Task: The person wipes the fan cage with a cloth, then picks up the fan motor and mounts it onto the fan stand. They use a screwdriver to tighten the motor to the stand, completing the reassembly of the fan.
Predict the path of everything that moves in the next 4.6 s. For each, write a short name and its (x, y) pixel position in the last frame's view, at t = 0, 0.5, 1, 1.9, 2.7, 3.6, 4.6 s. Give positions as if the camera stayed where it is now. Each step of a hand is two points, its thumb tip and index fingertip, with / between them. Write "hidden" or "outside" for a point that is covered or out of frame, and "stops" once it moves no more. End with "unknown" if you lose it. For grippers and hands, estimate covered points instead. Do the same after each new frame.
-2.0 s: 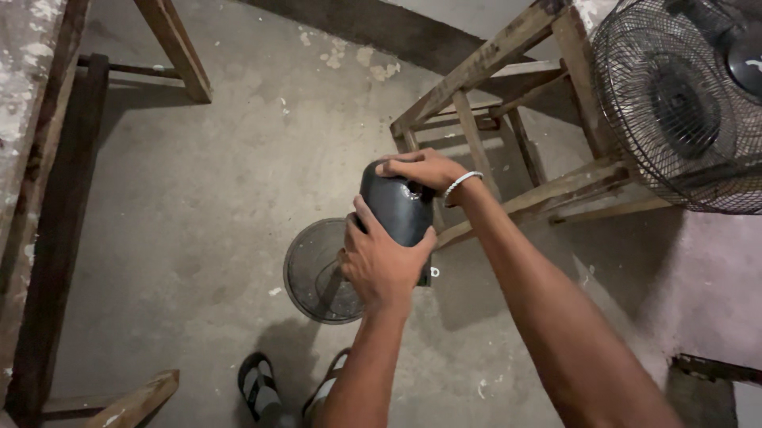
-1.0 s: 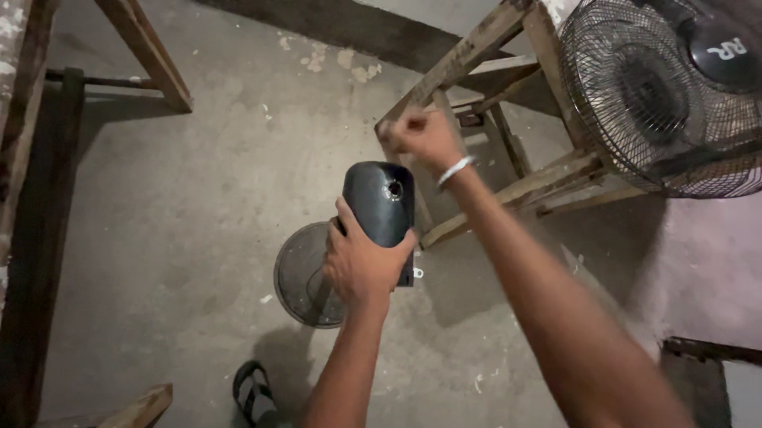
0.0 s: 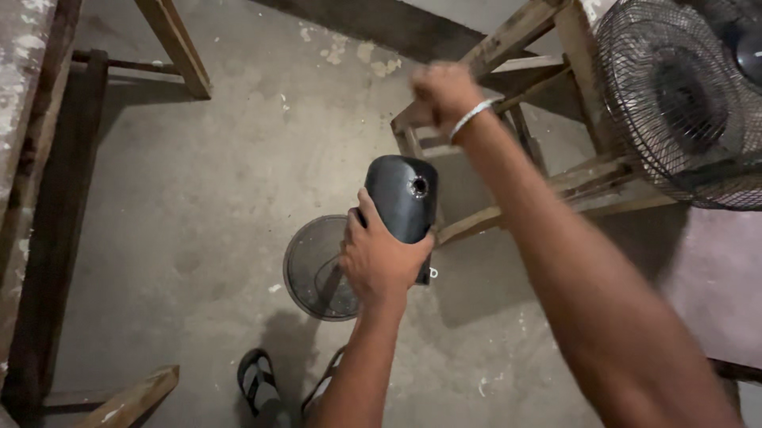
left hand: (430, 234)/(357, 188) (431, 236)/(354, 187) (431, 241)/(360, 193) (427, 240)/(361, 189) (395, 214)/(357, 189) (363, 199)/(374, 200) (387, 205)/(376, 236)
right hand: (426, 72)/(434, 77) (377, 125)/(407, 127) (383, 136)/(417, 141) (408, 118)/(439, 135) (420, 206)/(437, 166) (416, 224)/(429, 188) (381, 224)/(436, 189)

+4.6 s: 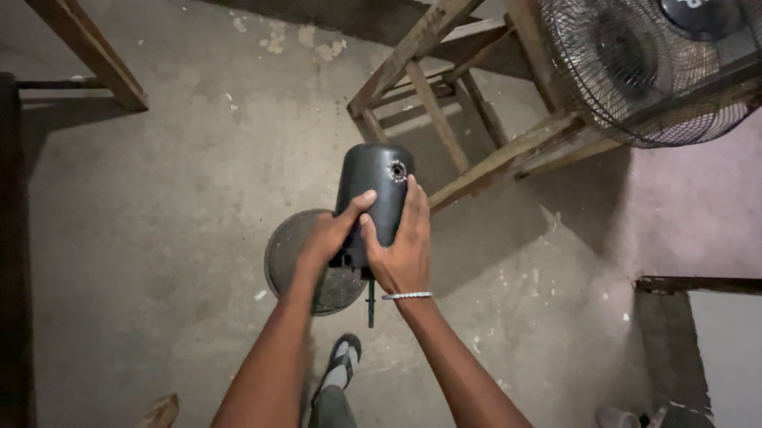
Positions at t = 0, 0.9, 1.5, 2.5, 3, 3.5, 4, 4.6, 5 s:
black pedestal fan motor head: (374, 204) (380, 211) (380, 222) stops
yellow-handled screwdriver: hidden hidden hidden outside outside outside outside outside (218, 372)
left hand: (368, 197)/(359, 230) (341, 248)/(339, 256) (207, 326)/(178, 311) outside outside outside outside (40, 385)/(38, 403) (217, 313)/(242, 314)
right hand: (366, 219)/(416, 175) (371, 231)/(424, 189) (236, 313)/(225, 269) outside outside outside outside (75, 347)/(100, 321) (227, 317)/(236, 270)

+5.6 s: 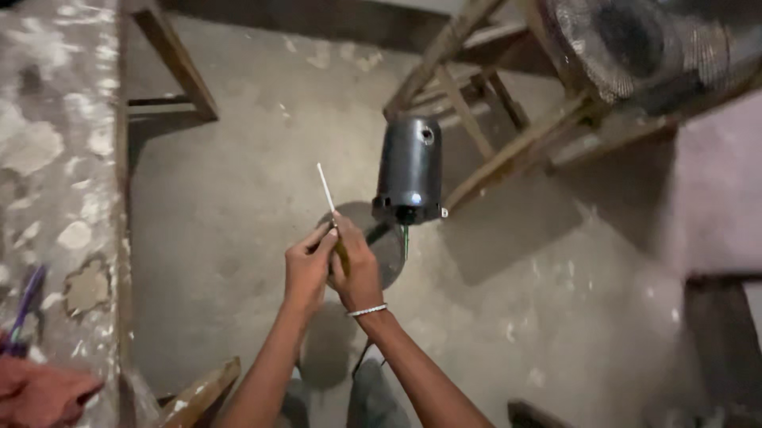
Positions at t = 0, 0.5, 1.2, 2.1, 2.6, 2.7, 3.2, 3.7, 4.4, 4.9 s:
black pedestal fan motor head: (410, 170) (410, 170) (387, 174) (385, 161) (385, 162) (386, 161) (387, 162) (391, 171) stops
yellow-handled screwdriver: (335, 226) (358, 233) (403, 283) (386, 339) (373, 316) (372, 310) (388, 291) (394, 265) (395, 292) (396, 308)
left hand: (333, 233)/(335, 223) (370, 226)/(366, 175) (395, 205)/(394, 187) (394, 184)/(389, 173) (387, 187)/(394, 179) (388, 186)/(396, 178) (387, 184)/(396, 175) (388, 188)/(398, 179) (383, 191)/(396, 182) (379, 194)/(392, 184)
right hand: (335, 248)/(337, 212) (382, 259)/(393, 236) (416, 293)/(428, 281) (397, 303)/(404, 293) (384, 292)/(393, 277) (383, 289)/(392, 273) (393, 279)/(395, 259) (400, 271)/(398, 254) (393, 289)/(410, 255) (397, 296)/(403, 279)

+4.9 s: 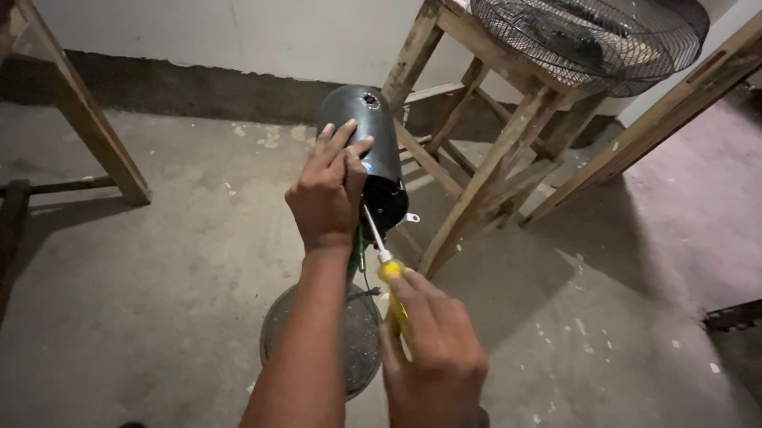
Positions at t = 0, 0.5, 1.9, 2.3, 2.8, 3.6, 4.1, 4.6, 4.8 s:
black pedestal fan motor head: (363, 152) (362, 152) (366, 149) (365, 151) (365, 150) (361, 150) (354, 144) (362, 141) (357, 136)
yellow-handled screwdriver: (388, 266) (378, 276) (384, 256) (375, 265) (382, 257) (435, 285) (410, 264) (408, 257) (411, 256)
left hand: (347, 147)/(367, 139) (346, 147)/(364, 137) (347, 143)/(364, 135) (345, 145)/(363, 135) (346, 144)/(364, 134) (365, 212)/(362, 229) (361, 201)/(362, 217) (365, 203)/(344, 207) (351, 191)/(351, 192)
right hand: (393, 312)/(400, 273) (374, 299)/(412, 250) (383, 312)/(379, 270) (366, 301)/(394, 261) (389, 307)/(391, 264) (453, 313)/(440, 293) (417, 290)/(418, 267) (415, 281)/(413, 261) (417, 283)/(415, 262)

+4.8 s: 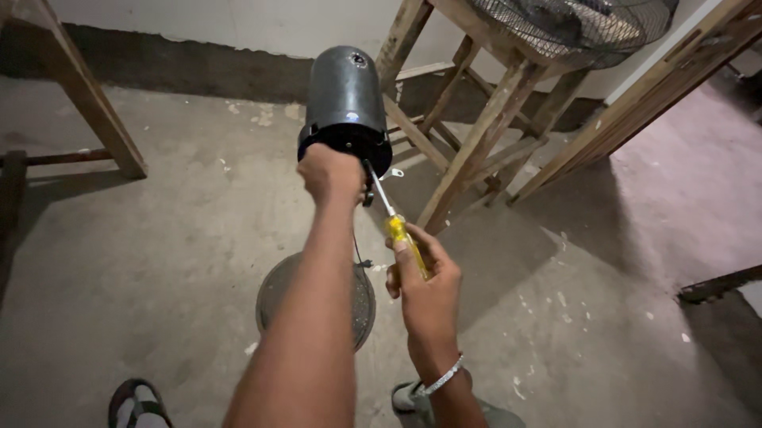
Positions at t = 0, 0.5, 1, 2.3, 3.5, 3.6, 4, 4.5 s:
yellow-handled screwdriver: (394, 220) (394, 225) (389, 218) (378, 222) (379, 220) (378, 219) (382, 222) (385, 220)
left hand: (340, 164)/(340, 166) (350, 181)/(353, 184) (342, 184)/(338, 185) stops
right hand: (399, 243)/(398, 227) (393, 241)/(393, 228) (395, 239)/(394, 224) (378, 246)/(390, 225) (377, 251)/(389, 228) (376, 250)/(389, 227) (397, 243)/(388, 236) (384, 247)/(399, 231)

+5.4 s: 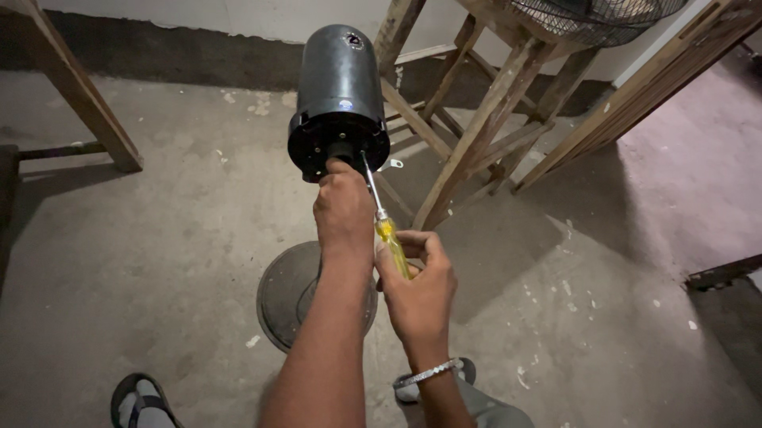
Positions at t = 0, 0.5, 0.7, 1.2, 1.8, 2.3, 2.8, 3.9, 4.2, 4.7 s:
yellow-handled screwdriver: (383, 221) (386, 222) (386, 227) (387, 227) (382, 230) (380, 239) (373, 239) (370, 231) stops
left hand: (342, 177)/(337, 180) (342, 177)/(338, 178) (341, 176)/(337, 176) (339, 175)/(336, 178) (340, 175)/(336, 175) (346, 174)/(329, 170) (271, 363)/(270, 373) (352, 193)/(332, 197) (355, 194)/(335, 201) (356, 188)/(340, 195)
right hand: (380, 243)/(395, 237) (408, 239)/(390, 249) (387, 256)/(388, 247) (385, 262)/(402, 243) (382, 264)/(397, 244) (379, 269)/(398, 248) (372, 269)/(389, 248) (369, 259)/(385, 241) stops

